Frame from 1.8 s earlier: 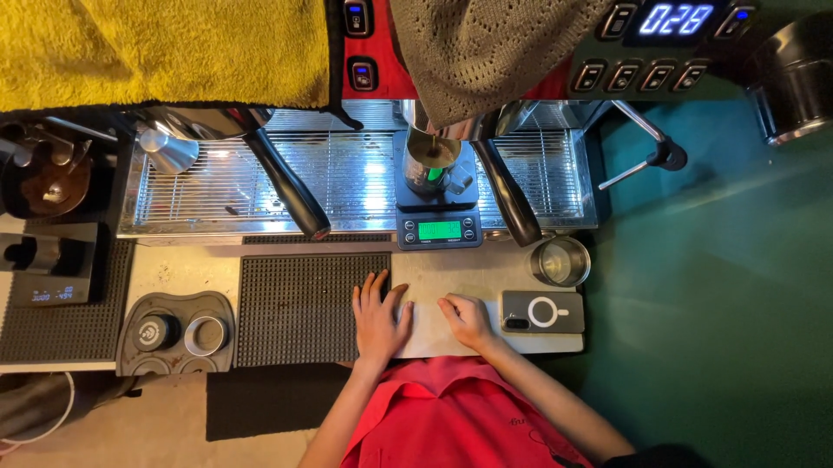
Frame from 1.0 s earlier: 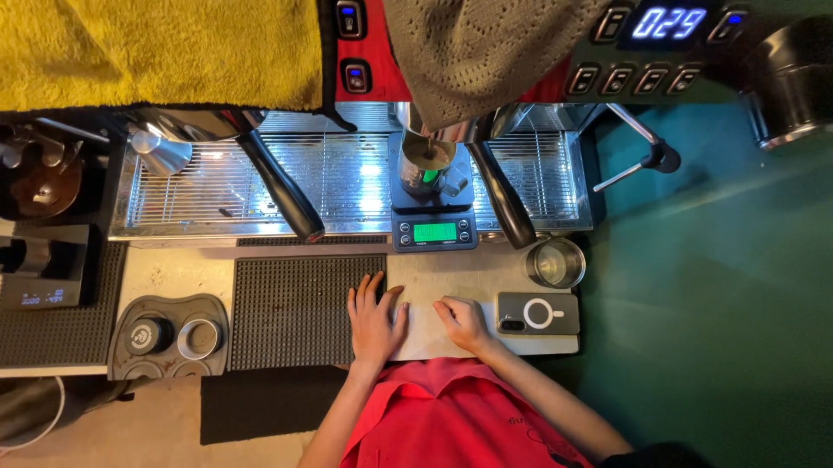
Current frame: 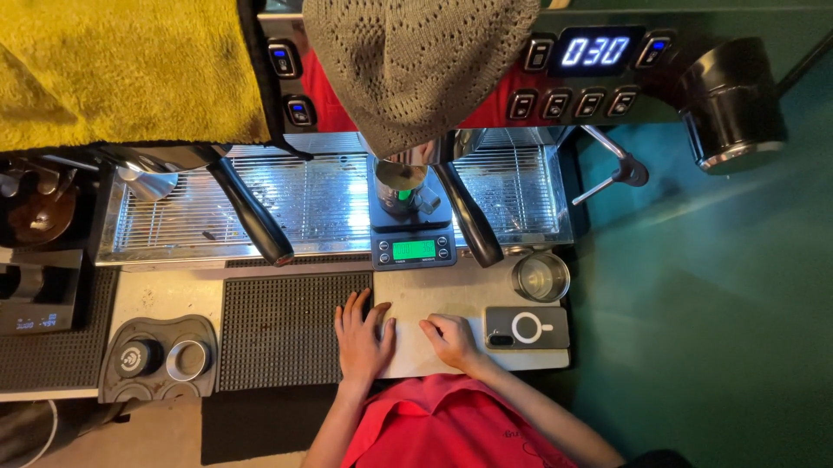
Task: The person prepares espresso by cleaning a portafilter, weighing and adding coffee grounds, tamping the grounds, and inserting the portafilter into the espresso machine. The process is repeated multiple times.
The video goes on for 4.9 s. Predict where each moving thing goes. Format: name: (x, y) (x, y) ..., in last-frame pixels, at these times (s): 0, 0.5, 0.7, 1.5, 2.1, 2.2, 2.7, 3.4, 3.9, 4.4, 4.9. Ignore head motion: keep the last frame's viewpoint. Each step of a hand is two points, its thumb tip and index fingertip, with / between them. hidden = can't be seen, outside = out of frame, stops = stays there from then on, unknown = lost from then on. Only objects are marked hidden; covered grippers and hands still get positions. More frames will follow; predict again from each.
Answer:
black scale with green display: (413, 235) (413, 235) (413, 235) (413, 235) (413, 235) (413, 235) (413, 235) (413, 235) (413, 235) (386, 235) (244, 242)
tall steel pitcher: (400, 185) (400, 185) (400, 185) (400, 185) (400, 185) (400, 185) (400, 185) (400, 185) (400, 185) (380, 179) (224, 191)
left hand: (392, 320)/(388, 308) (391, 321)/(387, 305) (391, 320)/(387, 306) (391, 321)/(387, 309) (391, 322)/(387, 310) (390, 322)/(387, 310) (389, 322)/(385, 311) (386, 326)/(384, 310) (373, 296)/(345, 265) (351, 271)/(342, 248) (216, 277)/(210, 253)
right hand: (420, 321)/(432, 337) (422, 321)/(436, 337) (420, 320)/(434, 336) (419, 317)/(433, 335) (448, 308)/(449, 324) (478, 294)/(475, 315) (535, 229)/(538, 254) (554, 156)/(640, 77) (500, 257)/(493, 276) (419, 234)/(429, 214) (275, 249)/(300, 215)

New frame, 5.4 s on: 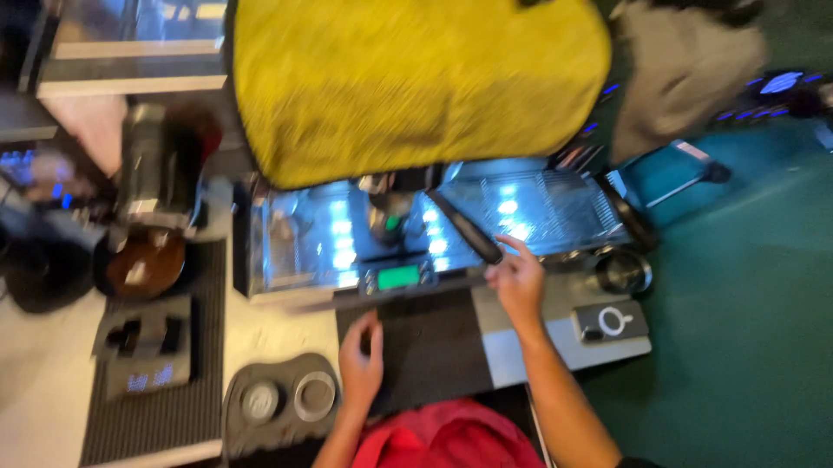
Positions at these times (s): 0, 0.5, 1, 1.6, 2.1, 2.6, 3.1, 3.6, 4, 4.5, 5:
portafilter with black handle: (621, 208) (615, 206) (609, 204) (495, 192) (554, 238) (422, 372) outside outside outside outside outside
left hand: (375, 329)/(374, 316) (392, 348)/(387, 334) (479, 336)/(476, 324) (492, 322)/(484, 314) (489, 324)/(484, 317) (390, 402)/(393, 394) outside outside outside outside outside
right hand: (496, 249)/(495, 238) (549, 196)/(582, 145) (620, 207)/(598, 205) (500, 184)/(501, 181) (555, 263)/(543, 257) (450, 384)/(434, 392) outside outside outside outside outside

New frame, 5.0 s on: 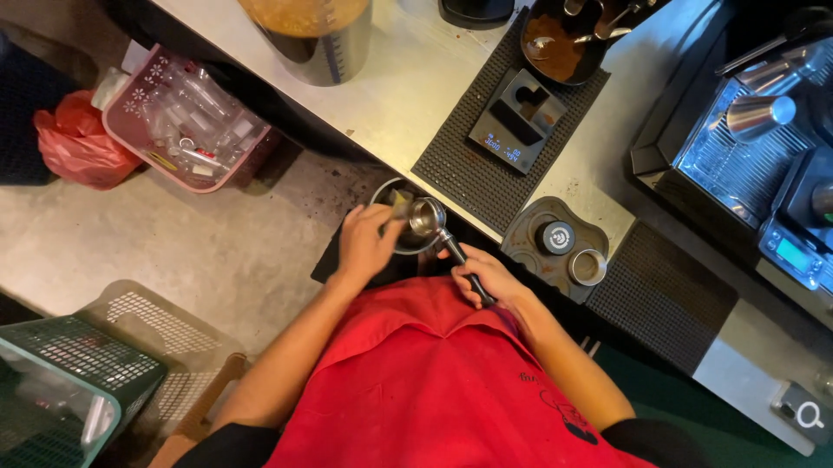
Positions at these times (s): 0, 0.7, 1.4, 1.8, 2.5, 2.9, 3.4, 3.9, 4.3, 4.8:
portafilter with black handle: (445, 237) (440, 237) (422, 223) (424, 230) (446, 241) (435, 243) (424, 222) (437, 240) (465, 238) (573, 98)
stained brown rag: (397, 208) (408, 228) (380, 224) (370, 215) (411, 223) (408, 227) (367, 211) stops
left hand: (408, 227)/(405, 229) (409, 249)/(413, 233) (386, 224)/(384, 237) (360, 217)/(359, 216) (418, 240)/(419, 235) (405, 252)/(408, 221) (358, 213)/(361, 233) (321, 220)/(321, 225) (466, 251)/(469, 245) (512, 120)/(538, 36)
right hand: (459, 269)/(442, 257) (452, 267)/(439, 258) (437, 265)/(434, 229) (434, 264)/(429, 238) (456, 267)/(443, 264) (443, 267)/(430, 261) (437, 261)/(436, 227) (436, 279)/(432, 256) (472, 259)/(469, 244) (594, 119)/(605, 113)

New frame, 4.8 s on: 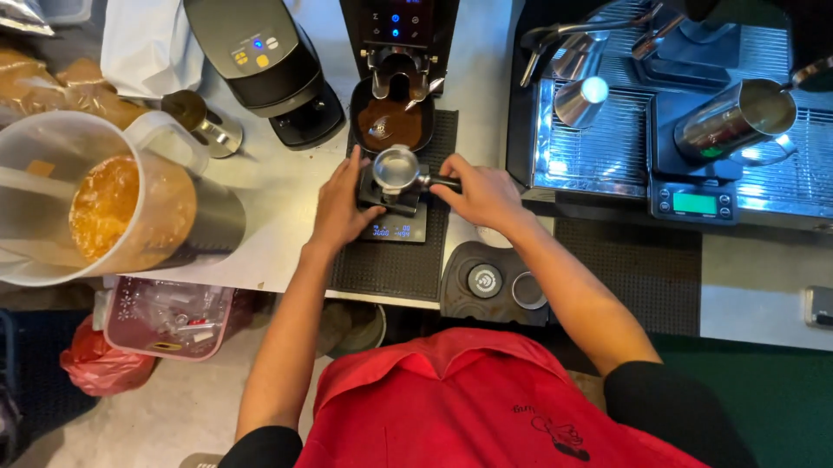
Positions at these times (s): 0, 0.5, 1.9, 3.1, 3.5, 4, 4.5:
left hand: (383, 217)/(357, 149) (410, 239)/(391, 212) (380, 215)/(369, 159) (367, 223)/(343, 177) (356, 228)/(345, 205) (353, 225)/(339, 201) (352, 225)/(333, 199)
right hand: (436, 194)/(446, 180) (502, 234)/(509, 215) (399, 192)/(404, 149) (415, 253)/(417, 221) (397, 134)/(405, 86) (454, 92)/(472, 87) (450, 83)/(454, 87)

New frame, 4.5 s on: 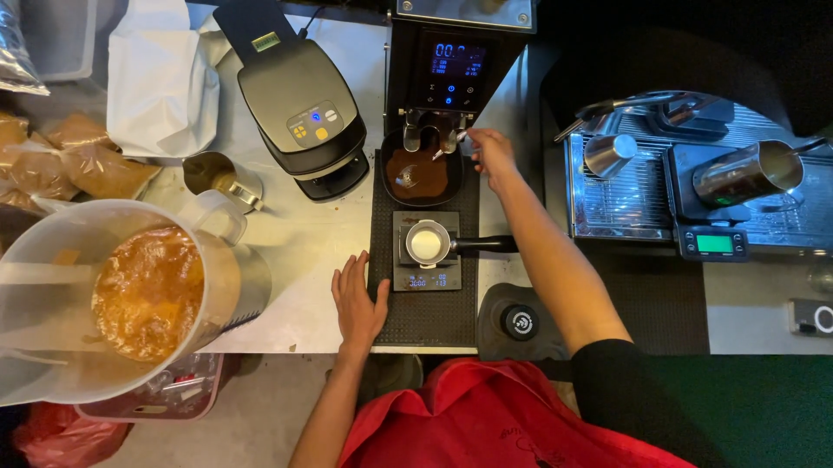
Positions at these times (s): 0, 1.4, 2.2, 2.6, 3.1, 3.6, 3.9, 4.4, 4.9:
metal spoon: (445, 147) (457, 162) (463, 177) (460, 170) stops
left hand: (386, 278)/(364, 252) (387, 189)/(380, 152) (367, 258)/(367, 241) (384, 245)/(376, 216) (384, 229)/(380, 195) (385, 234)/(380, 202) (385, 211)/(373, 187) (391, 202)/(379, 167) (371, 239)/(365, 220)
right hand: (469, 130)/(471, 133) (474, 170)/(461, 161) (478, 174)/(480, 164) (479, 273)/(473, 260) (469, 233)/(467, 197) (468, 247)/(474, 212) (487, 259)/(476, 252) (468, 187)/(463, 176) (471, 168)/(461, 162)

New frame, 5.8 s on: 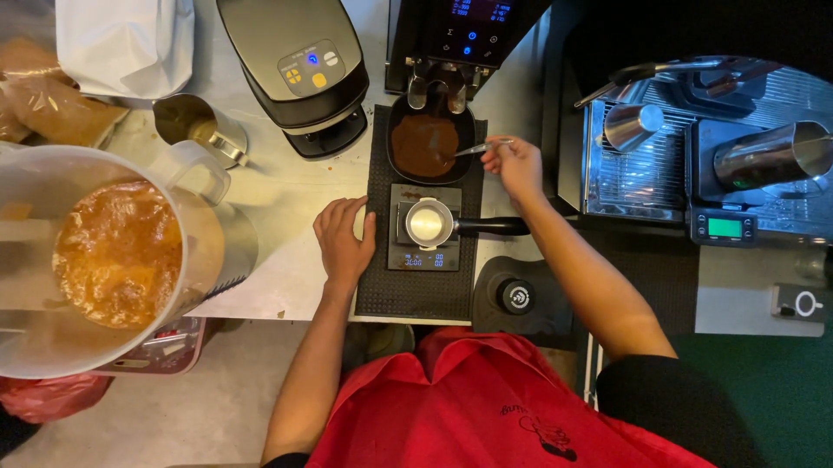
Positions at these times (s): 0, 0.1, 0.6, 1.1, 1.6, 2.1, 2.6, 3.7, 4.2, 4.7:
metal spoon: (469, 152) (465, 151) (485, 170) (490, 145) (462, 149) (480, 189) (479, 139) (501, 188) (460, 138) (486, 186)
right hand: (499, 144)/(487, 140) (491, 144)/(479, 141) (529, 155)/(514, 150) (521, 153)/(511, 146) (491, 143)/(478, 138) (522, 174)/(507, 170) (507, 143)/(497, 135) (546, 197)/(534, 190) (492, 133)/(480, 128) (530, 176)/(517, 170)

